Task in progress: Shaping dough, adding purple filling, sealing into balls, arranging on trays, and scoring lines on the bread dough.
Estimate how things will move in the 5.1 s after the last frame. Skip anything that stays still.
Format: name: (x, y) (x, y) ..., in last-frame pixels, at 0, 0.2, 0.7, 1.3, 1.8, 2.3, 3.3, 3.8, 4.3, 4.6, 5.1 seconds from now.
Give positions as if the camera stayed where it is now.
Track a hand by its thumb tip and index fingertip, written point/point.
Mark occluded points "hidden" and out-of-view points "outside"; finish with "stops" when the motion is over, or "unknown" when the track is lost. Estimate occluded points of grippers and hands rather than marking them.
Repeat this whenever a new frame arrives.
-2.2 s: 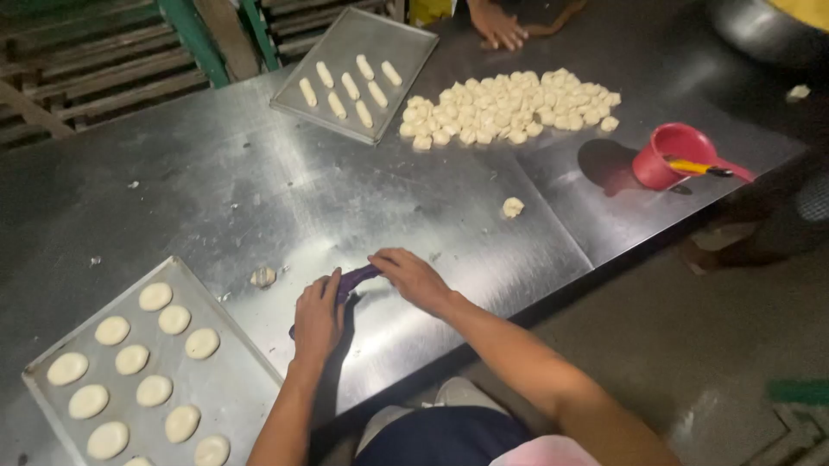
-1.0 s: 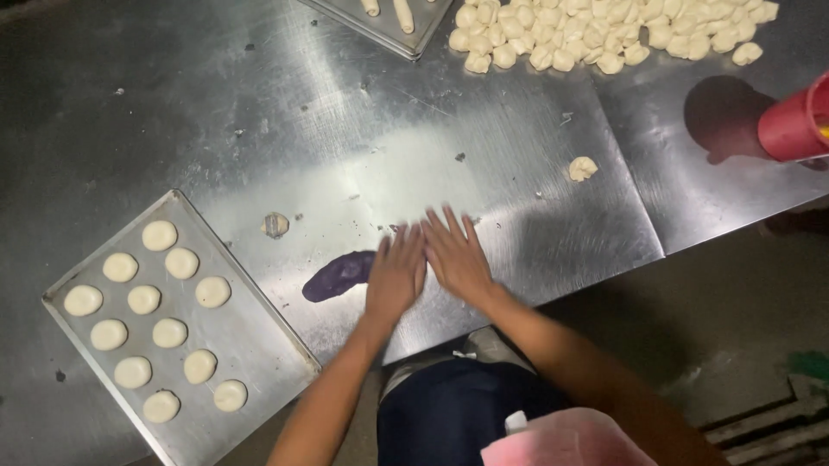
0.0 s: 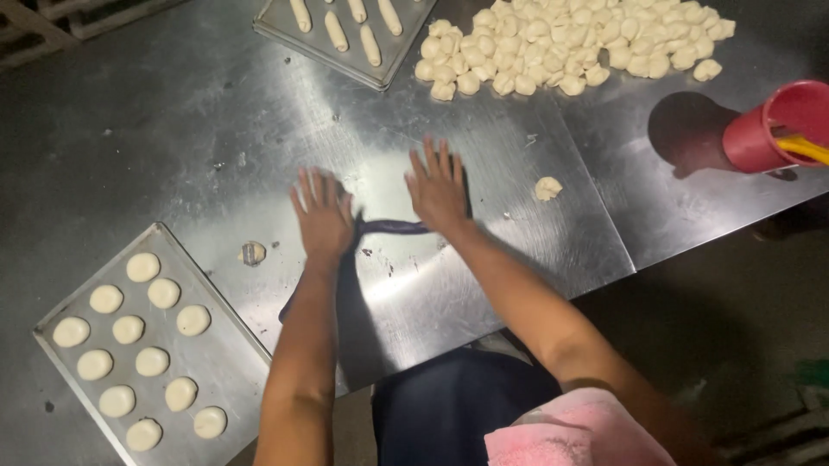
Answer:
purple filling log: (360, 229) (346, 233) (346, 233) (346, 233) (346, 233) (346, 233) (346, 233) (346, 233) (346, 233) (348, 216) (365, 210)
white dough piece: (548, 189) (548, 189) (549, 192) (570, 230) (556, 236) (533, 234) outside outside outside (349, 448) (359, 384)
left hand: (346, 195)/(329, 170) (333, 192)/(312, 163) (332, 281)/(291, 264) (402, 348)/(384, 329) (393, 362)/(384, 339) (405, 413)/(392, 395) outside/(400, 456) outside/(411, 459) outside/(339, 449) (341, 444)/(345, 423) (351, 383)/(358, 359)
right hand: (407, 177)/(413, 149) (499, 127)/(507, 94) (535, 195)/(547, 183) (566, 225)/(564, 214) (551, 224)/(551, 215) (525, 215)/(522, 217) (396, 456)/(393, 445) outside (448, 251)/(454, 224) (436, 221)/(441, 198) (479, 209)/(474, 197)

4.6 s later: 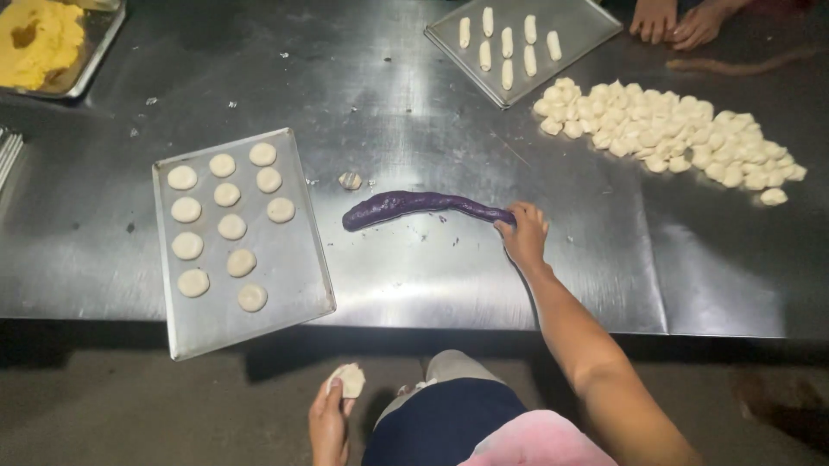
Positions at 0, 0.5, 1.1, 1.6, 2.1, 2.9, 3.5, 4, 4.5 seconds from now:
white dough piece: (347, 381) (392, 312) (402, 265) (401, 257) (443, 269) (441, 266) (435, 272) (434, 270) (436, 282)
small purple filling piece: hidden hidden (410, 263) (401, 256) (439, 267) hidden hidden hidden hidden
left hand: (336, 381)/(344, 368) (384, 310)/(395, 299) (391, 256)/(414, 249) (401, 258)/(405, 241) (436, 269)/(438, 247) (442, 273)/(433, 260) (435, 281)/(439, 274) (430, 275)/(431, 272) (391, 312)/(394, 306)
right hand: (495, 227)/(507, 209) (534, 228)/(534, 219) (411, 273)/(406, 255) (404, 273)/(398, 242) (442, 267)/(451, 256) (451, 262)/(452, 254) (441, 274)/(439, 272) (438, 277)/(439, 270) (453, 169)/(453, 136)

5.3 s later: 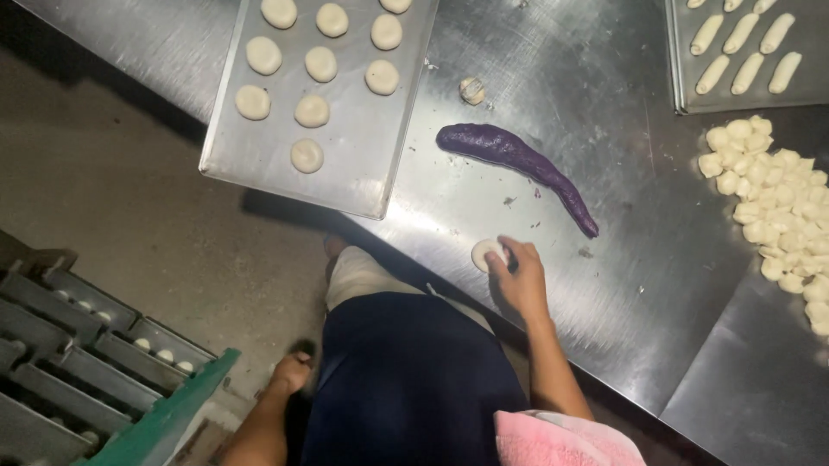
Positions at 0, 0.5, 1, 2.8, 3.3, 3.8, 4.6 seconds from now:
white dough piece: (488, 255) (514, 71) (367, 155) stops
white dough piece: hidden hidden hidden (757, 250) (725, 292) (607, 319) (544, 314)
left hand: (302, 366)/(304, 358) (287, 269)/(287, 273) (276, 329)/(276, 327) unknown
right hand: (491, 256)/(501, 240) (508, 118)/(528, 56) (405, 161)/(410, 142) (732, 264)/(771, 241) (732, 295)/(736, 289) (605, 323)/(601, 304) (554, 315)/(549, 305)

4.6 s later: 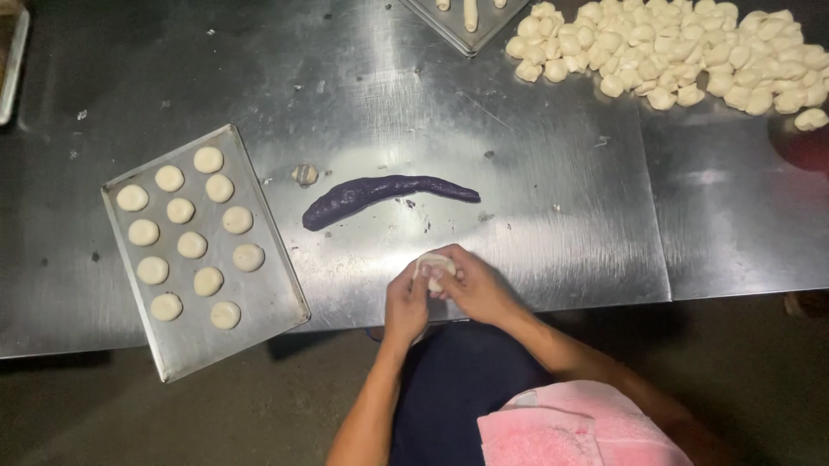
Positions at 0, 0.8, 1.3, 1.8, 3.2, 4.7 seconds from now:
white dough piece: (435, 271) (394, 306) (368, 292) (381, 282) (418, 276) (421, 263)
small purple filling piece: hidden hidden (491, 194) (382, 279) hidden hidden
left hand: (430, 268)/(440, 256) (375, 302)/(388, 287) (371, 300)/(369, 279) (386, 284)/(385, 260) (411, 281)/(399, 262) (369, 316)/(372, 308)
right hand: (436, 267)/(432, 261) (468, 196)/(478, 186) (477, 217)/(474, 191) (390, 298)/(382, 262) (421, 289)/(418, 264) (386, 177)/(380, 138)

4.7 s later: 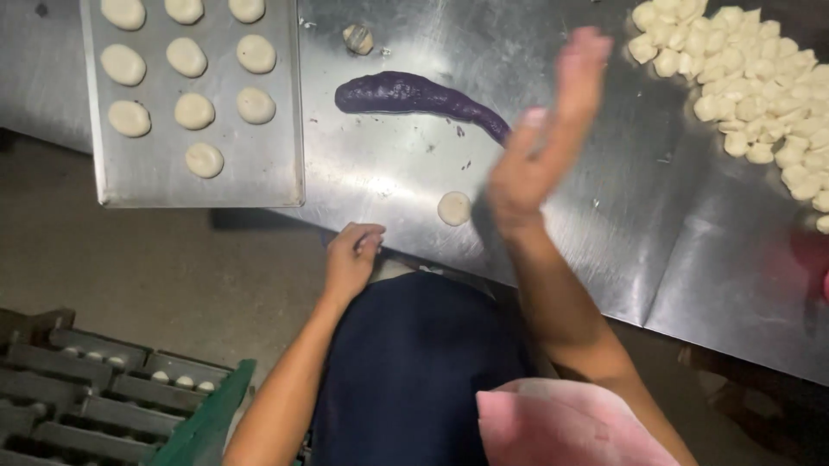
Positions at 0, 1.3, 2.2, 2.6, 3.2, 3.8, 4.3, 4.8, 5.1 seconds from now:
white dough piece: (455, 208) (305, 204) hidden hidden hidden hidden hidden hidden hidden
white dough piece: hidden hidden hidden hidden hidden (717, 150) (691, 152) (692, 147) (708, 140)
left hand: (375, 235)/(382, 228) (313, 200)/(311, 181) (131, 171)/(86, 126) unknown
right hand: (522, 104)/(555, 53) (324, 218)/(320, 184) (366, 173)/(367, 164) (375, 204)/(375, 193) (636, 218)/(662, 208) (680, 158)/(707, 144) (679, 165)/(713, 145) (688, 165)/(694, 169) (696, 134)/(717, 142)

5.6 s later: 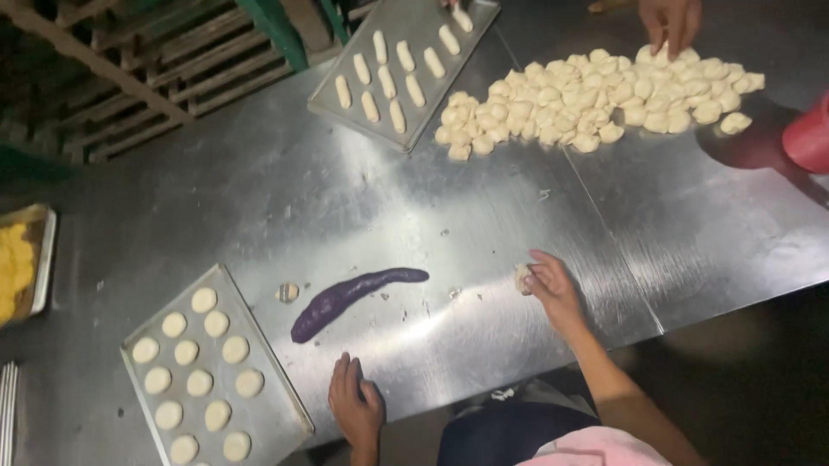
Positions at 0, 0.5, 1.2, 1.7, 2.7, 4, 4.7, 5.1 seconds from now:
purple filling log: (350, 291) (350, 291) (350, 291) (350, 291) (351, 288) (262, 358) stops
white dough piece: (525, 278) (504, 268) (437, 369) (384, 405) (302, 439) (280, 434) (264, 436) (294, 412)
small purple filling piece: hidden hidden hidden hidden hidden (270, 455) (266, 435) hidden
left hand: (364, 385)/(353, 363) (357, 387)/(348, 362) (437, 376)/(432, 366) (378, 406)/(370, 388) (288, 442)/(303, 425) (288, 429)/(307, 407) (257, 449)/(264, 408) (291, 415)/(294, 390)
right hand: (527, 282)/(530, 265) (503, 268)/(504, 253) (447, 378)/(442, 353) (392, 406)/(392, 399) (396, 293)/(397, 270) (272, 457)/(259, 444) (259, 450)/(245, 415) (300, 420)/(302, 409)

